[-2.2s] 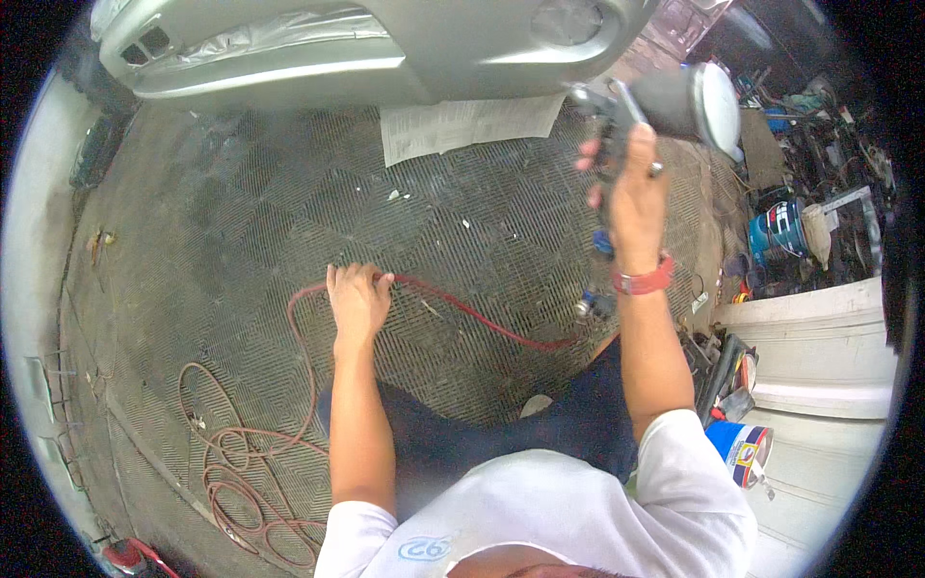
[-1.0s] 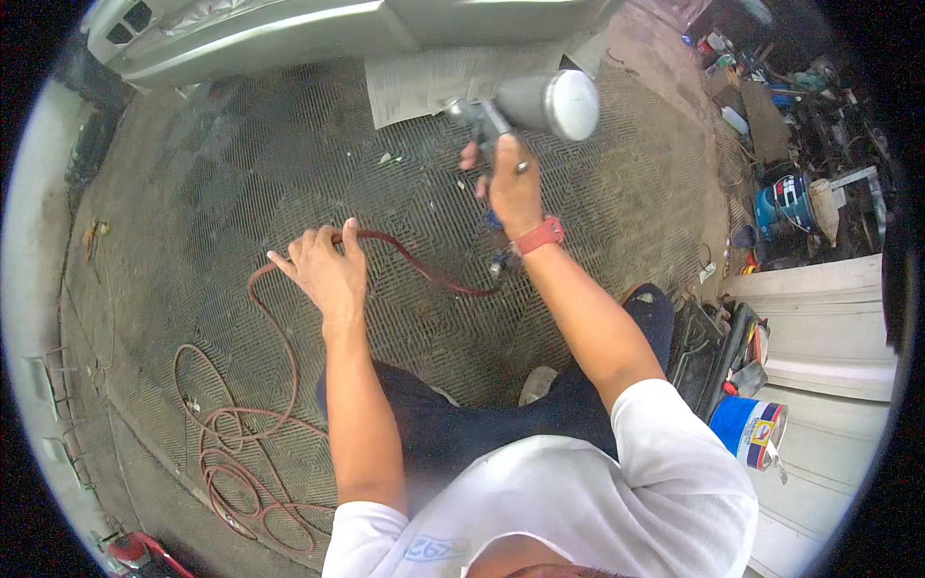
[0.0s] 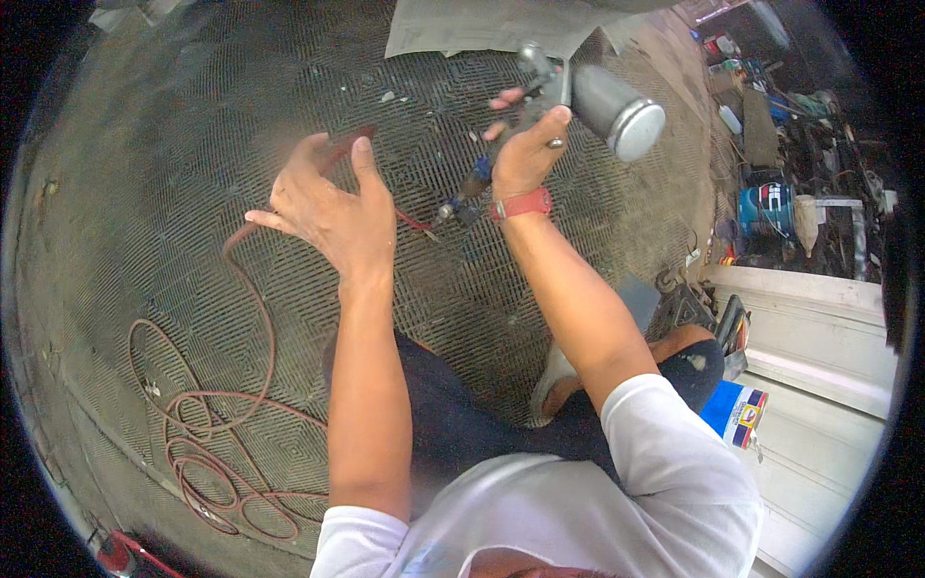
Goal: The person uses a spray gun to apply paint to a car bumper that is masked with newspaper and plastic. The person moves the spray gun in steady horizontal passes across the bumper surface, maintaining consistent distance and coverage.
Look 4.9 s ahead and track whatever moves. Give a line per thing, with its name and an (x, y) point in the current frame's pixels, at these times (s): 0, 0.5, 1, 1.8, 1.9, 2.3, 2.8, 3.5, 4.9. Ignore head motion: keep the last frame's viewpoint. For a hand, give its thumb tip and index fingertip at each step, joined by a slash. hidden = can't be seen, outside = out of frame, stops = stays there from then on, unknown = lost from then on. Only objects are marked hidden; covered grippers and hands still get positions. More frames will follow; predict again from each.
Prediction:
silver spray gun with paint cup: (567, 95) (581, 82) (702, 70) (696, 75) (712, 76) (750, 53) (761, 88) (783, 50) (815, 52)
long red air hose: (347, 142) (382, 147) (455, 156) (510, 223) (541, 217) (645, 209) (616, 231) (632, 202) (629, 210)
left hand: (369, 147)/(318, 140) (374, 167)/(327, 154) (427, 188)/(400, 185) (489, 237)/(475, 232) (523, 238)/(511, 233) (646, 231)/(644, 224) (608, 243)/(608, 231) (628, 217)/(621, 210) (620, 226)/(619, 214)
right hand: (571, 107)/(538, 74) (597, 86)/(549, 75) (711, 69)/(680, 56) (703, 86)/(669, 90) (720, 77)/(688, 78) (756, 51)/(728, 47) (775, 100)/(744, 104) (792, 50)/(764, 46) (827, 58)/(796, 43)

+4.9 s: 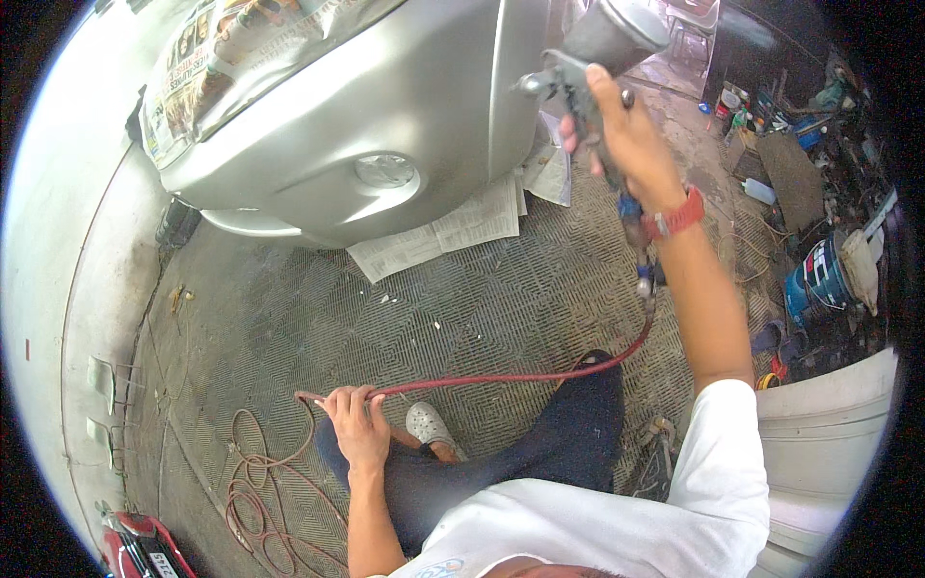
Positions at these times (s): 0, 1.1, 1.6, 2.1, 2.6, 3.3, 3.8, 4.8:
silver spray gun with paint cup: (584, 79) (628, 15) (520, 6) outside (644, 10) (614, 176) (601, 155) (608, 36)
long red air hose: (397, 387) (399, 388) (408, 377) (384, 394) (348, 386) (351, 395) (530, 306) (625, 373)
left hand: (380, 397)/(370, 390) (382, 400)/(372, 395) (388, 387)/(380, 381) (360, 407)/(353, 404) (316, 413)/(313, 414) (315, 409)/(308, 409) (515, 303)/(509, 298) (585, 378)/(564, 392)
right hand: (588, 69)/(564, 101) (620, 1)/(612, 29) outside/(489, 10) outside outside (619, 157)/(595, 171) (611, 144)/(594, 165) (614, 27)/(602, 47)

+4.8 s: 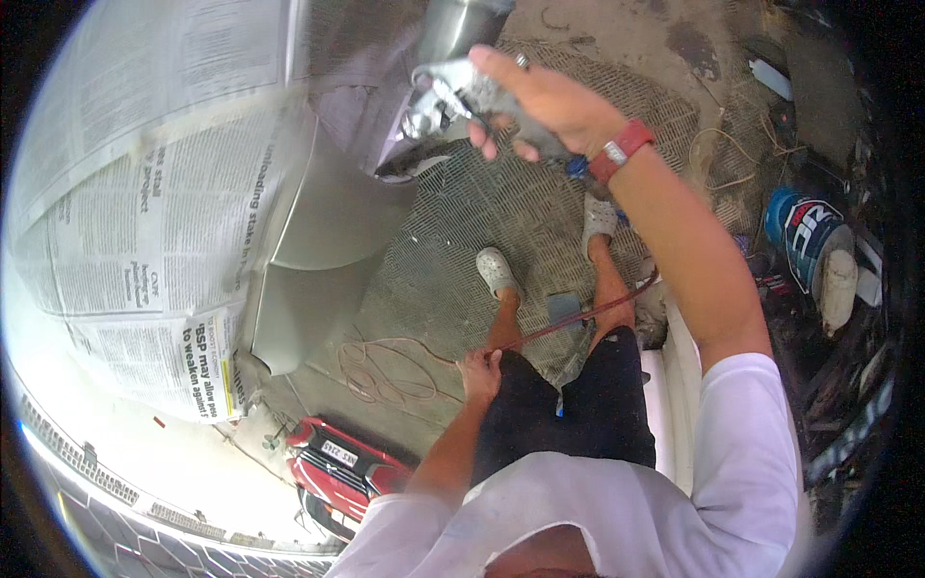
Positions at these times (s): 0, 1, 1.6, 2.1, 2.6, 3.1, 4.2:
silver spray gun with paint cup: (462, 84) (499, 74) (441, 296) (380, 306) (324, 466) (355, 345) (301, 484)
long red air hose: (532, 335) (560, 358) (522, 388) (494, 390) (459, 427) (460, 436) (439, 447)
left hand: (498, 352)/(489, 353) (531, 371)/(522, 372) (506, 403)/(496, 404) (476, 401)/(472, 399) (443, 435)/(439, 433) (445, 443)/(442, 440) (428, 456)/(429, 457)
right hand: (473, 56)/(456, 108) (515, 60)/(485, 100) (456, 336)/(441, 311) (363, 346)/(413, 308) (329, 486)/(343, 457) (320, 377)/(391, 308) (293, 488)/(319, 446)

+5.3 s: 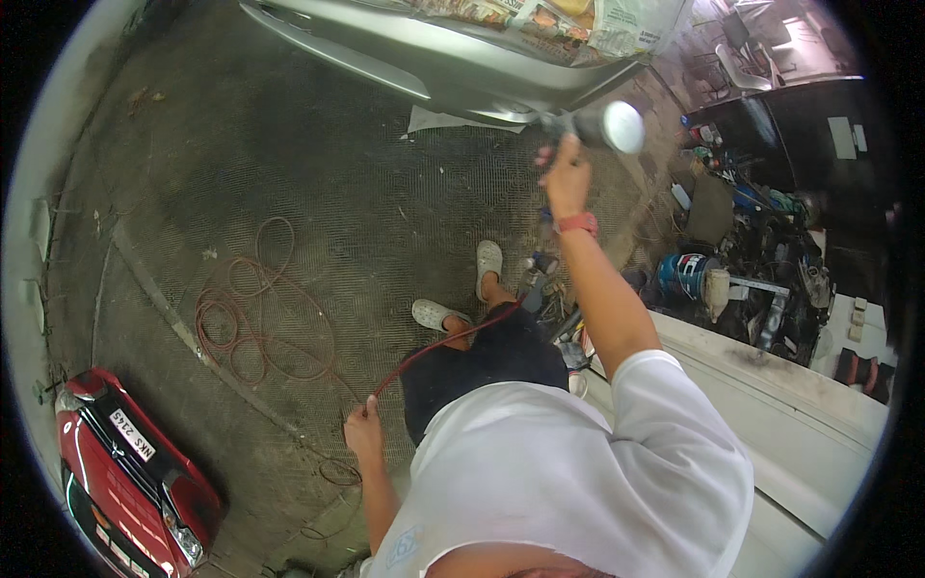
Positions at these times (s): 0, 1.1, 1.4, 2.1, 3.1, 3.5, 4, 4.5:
silver spray gun with paint cup: (581, 130) (542, 169) (495, 154) (527, 183) (576, 161) (471, 174) (528, 157) (531, 170)
long red air hose: (393, 376) (411, 382) (412, 380) (444, 360) (459, 303) (434, 338) (395, 368) (377, 364)
left hand: (371, 398)/(367, 413) (406, 407)/(407, 426) (410, 402)/(410, 420) (467, 381)/(447, 382) (475, 332)/(452, 317) (441, 356)/(427, 357) (399, 396)/(395, 400) (377, 389)/(373, 392)
right hand: (566, 133)/(547, 142) (516, 169)/(512, 172) (478, 165)/(482, 157) (506, 187)/(508, 187) (564, 156)/(562, 158) (469, 184)/(461, 182) (520, 160)/(506, 156) (517, 163)/(531, 158)

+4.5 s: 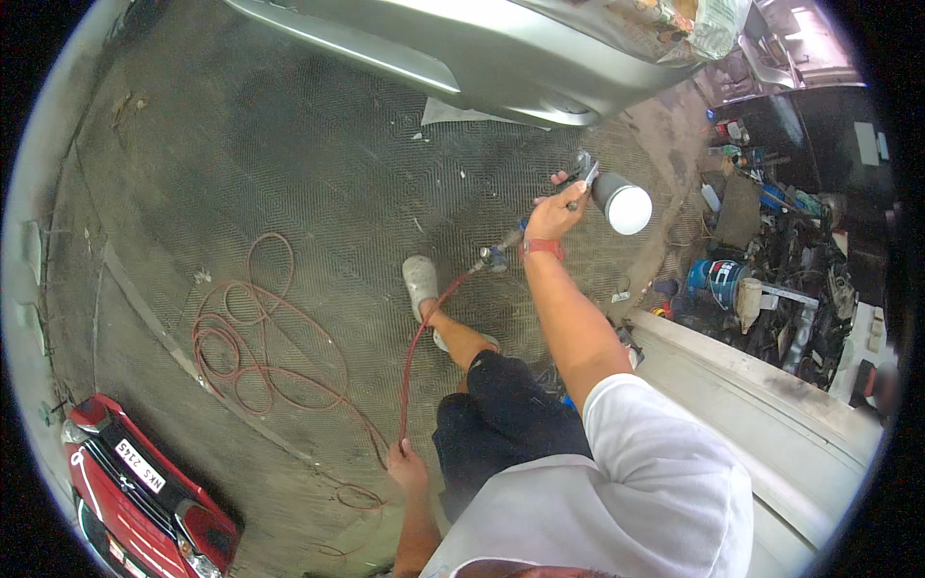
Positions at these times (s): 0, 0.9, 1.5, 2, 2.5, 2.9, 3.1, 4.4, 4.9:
silver spray gun with paint cup: (596, 188) (617, 210) (357, 65) outside outside outside outside outside (160, 11)
long red air hose: (403, 412) (323, 365) (222, 389) (164, 348) (118, 291) (116, 273) (103, 240) (67, 165) (80, 152)
left hand: (405, 441)/(400, 443) (314, 394)/(312, 396) (218, 413)/(226, 420) (157, 376)/(168, 382) (112, 316)/(120, 324) (106, 299)/(115, 311) (92, 262)/(100, 275) (55, 177)/(57, 189) (68, 160)/(69, 171)
right hand: (582, 180)/(593, 171) (615, 199)/(591, 189) (330, 75)/(325, 86) outside outside outside unknown

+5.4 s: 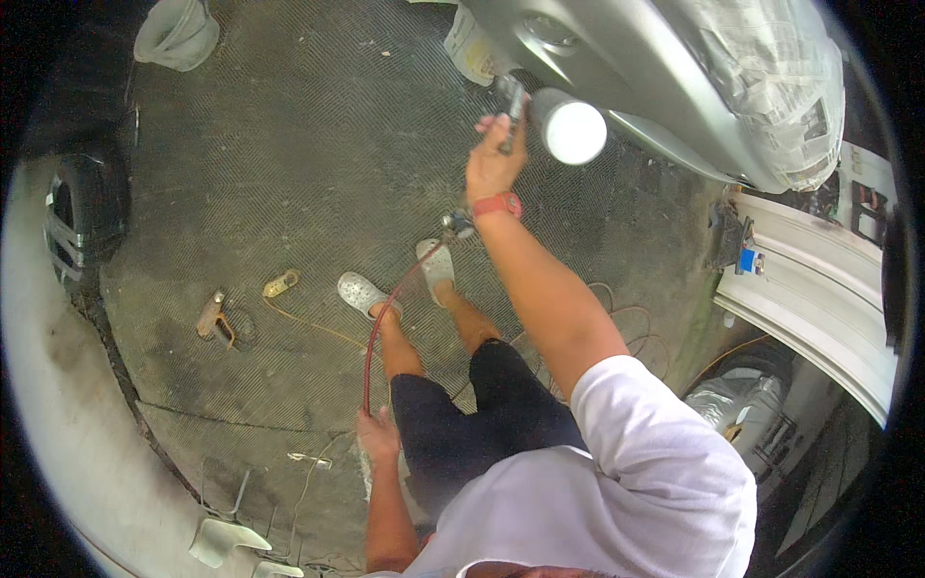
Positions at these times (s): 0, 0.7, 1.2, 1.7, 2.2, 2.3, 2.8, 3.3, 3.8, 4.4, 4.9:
silver spray gun with paint cup: (532, 113) (530, 119) (606, 194) (462, 59) (569, 157) (569, 160) (441, 10) (485, 108) outside (515, 47) outside
long red air hose: (367, 381) (393, 325) (380, 315) (383, 319) (396, 321) (381, 314) (307, 285) (227, 306) (142, 239) (125, 166) (112, 174)
left hand: (384, 407)/(364, 403) (407, 361)/(374, 333) (404, 356)/(365, 329) (403, 359)/(366, 333) (398, 351)/(367, 326) (391, 347)/(360, 325) (321, 313)/(296, 308) (227, 340)/(242, 349) (124, 268)/(133, 281) (102, 188)/(111, 203) (93, 204)/(103, 218)
right hand: (500, 116)/(524, 94) (501, 126)/(538, 99) (601, 187)/(586, 173) (431, 55)/(447, 48) (545, 150)/(566, 151) (545, 145)/(566, 149) (412, 7)/(435, 5) (457, 84)/(459, 93) outside (480, 7)/(479, 30) unknown

